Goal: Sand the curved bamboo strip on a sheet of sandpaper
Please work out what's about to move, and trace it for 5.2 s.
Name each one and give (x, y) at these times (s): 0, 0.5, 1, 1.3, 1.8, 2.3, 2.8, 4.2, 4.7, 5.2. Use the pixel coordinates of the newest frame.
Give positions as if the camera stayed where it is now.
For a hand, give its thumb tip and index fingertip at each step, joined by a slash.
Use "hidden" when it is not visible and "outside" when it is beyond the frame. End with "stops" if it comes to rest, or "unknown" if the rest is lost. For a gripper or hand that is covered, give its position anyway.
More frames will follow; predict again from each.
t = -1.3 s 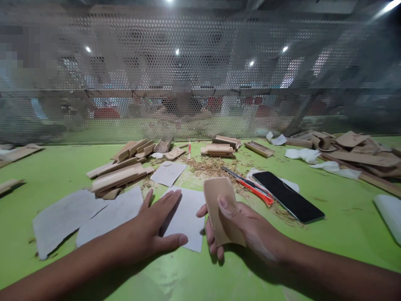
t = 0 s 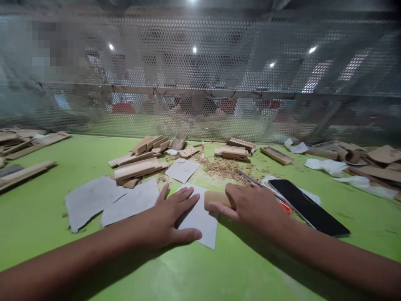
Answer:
curved bamboo strip: (222, 201) (217, 190) (217, 195) (220, 194) (220, 199) (218, 202) (215, 211) (238, 200) (239, 208) (216, 200)
white sandpaper sheet: (194, 214) (195, 214) (187, 215) stops
left hand: (200, 236)/(198, 195) (198, 238)/(197, 192) (206, 237)/(207, 195) (204, 238)/(204, 196) (206, 237)/(203, 196) (205, 237)/(202, 197) (206, 237)/(201, 194) (203, 234)/(199, 189) unknown
right hand: (212, 203)/(230, 203) (212, 192)/(227, 191) (211, 198)/(222, 199) (212, 204)/(224, 204) (214, 211)/(225, 210) (212, 210)/(224, 210) (212, 206)/(224, 205) (212, 179)/(224, 206) (211, 184)/(227, 217) (217, 198)/(202, 196)

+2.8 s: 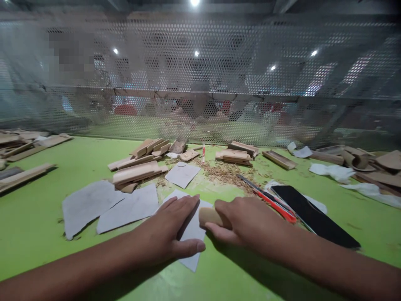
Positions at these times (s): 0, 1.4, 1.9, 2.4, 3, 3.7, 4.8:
curved bamboo strip: (215, 219) (239, 210) (240, 218) (216, 209) (217, 205) (213, 213) (240, 213)
right hand: (212, 213)/(225, 212) (212, 187)/(224, 216) (211, 192)/(228, 228) (217, 208)/(201, 204) (220, 211)/(209, 205) (216, 230)/(206, 234) (244, 208)/(243, 236)

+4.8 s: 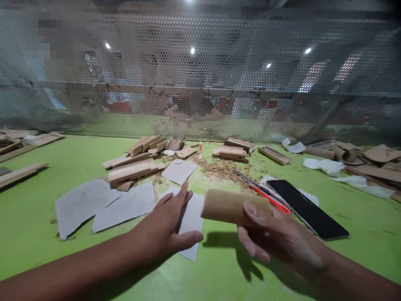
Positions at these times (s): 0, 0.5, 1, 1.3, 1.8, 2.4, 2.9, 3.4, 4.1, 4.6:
curved bamboo strip: (236, 208) (235, 213) (235, 210) (233, 211) (232, 212) (238, 217) (213, 194) (207, 206) (224, 180) (216, 186)
left hand: (199, 234)/(189, 182) (199, 234)/(192, 183) (199, 235)/(192, 186) (199, 235)/(191, 188) (200, 235)/(192, 189) (201, 235)/(194, 191) (200, 236)/(187, 181) (199, 236)/(186, 179) stops
right hand: (240, 203)/(240, 230) (239, 208)/(234, 230) (238, 200)/(224, 209) (236, 205)/(229, 209) (234, 210)/(235, 213) (239, 204)/(236, 213) (209, 194)/(219, 220) (206, 200)/(218, 230) (230, 173)/(227, 185) (223, 181)/(217, 189)

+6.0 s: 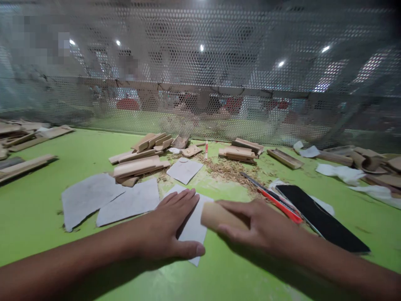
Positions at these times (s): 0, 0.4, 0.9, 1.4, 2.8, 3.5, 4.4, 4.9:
curved bamboo strip: (224, 219) (225, 206) (226, 207) (220, 221) (234, 207) (224, 212) (235, 208) (230, 203)
right hand: (224, 222)/(211, 208) (224, 226)/(213, 211) (225, 225)/(215, 205) (223, 222)/(213, 205) (225, 196)/(230, 209) (217, 214)/(231, 218) (224, 195)/(226, 209) (225, 200)/(226, 205)

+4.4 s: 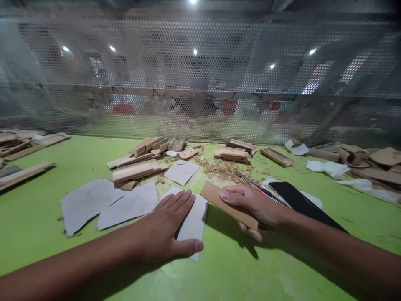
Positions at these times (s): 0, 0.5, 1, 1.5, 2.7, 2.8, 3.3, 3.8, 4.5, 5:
curved bamboo strip: (229, 206) (224, 201) (223, 217) (226, 206) (233, 204) (235, 199) (236, 192) (236, 188) (249, 173) (248, 173)
white sandpaper sheet: (185, 222) (185, 222) (185, 222) (185, 222) (182, 221) (182, 222) (174, 231) (173, 223) (178, 178) (179, 182)
right hand: (217, 194)/(221, 207) (218, 198)/(221, 203) (228, 234)/(250, 243) (230, 234)/(242, 243) (237, 211)/(253, 225) (238, 210)/(254, 225) (239, 202)/(252, 220) (239, 197)/(256, 213) (247, 179)/(261, 197) (247, 180)/(264, 200)

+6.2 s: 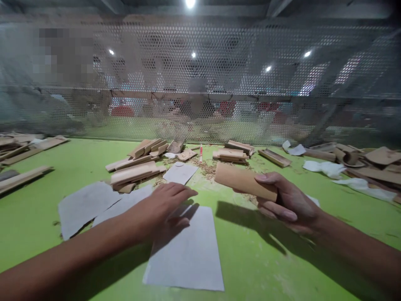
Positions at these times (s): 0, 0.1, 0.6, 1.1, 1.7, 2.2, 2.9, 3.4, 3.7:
curved bamboo strip: (245, 181) (245, 183) (225, 224) (225, 250) (227, 219) (224, 252) (227, 201) (223, 229) (218, 243)
white sandpaper sheet: (186, 245) (187, 246) (178, 240) stops
left hand: (191, 224)/(198, 201) (198, 246)/(205, 205) (185, 270)/(194, 198) (180, 272)/(193, 200) (183, 273)/(195, 198) (181, 270)/(194, 199) (185, 268)/(193, 193) (195, 219)/(193, 226) (202, 214)/(183, 234)
right hand: (252, 176)/(247, 192) (251, 178)/(247, 196) (232, 233)/(252, 238) (238, 248)/(228, 252) (237, 246)/(236, 252) (235, 248)/(236, 258) (229, 216)/(240, 225) (224, 214)/(214, 236) (228, 219)/(200, 264)

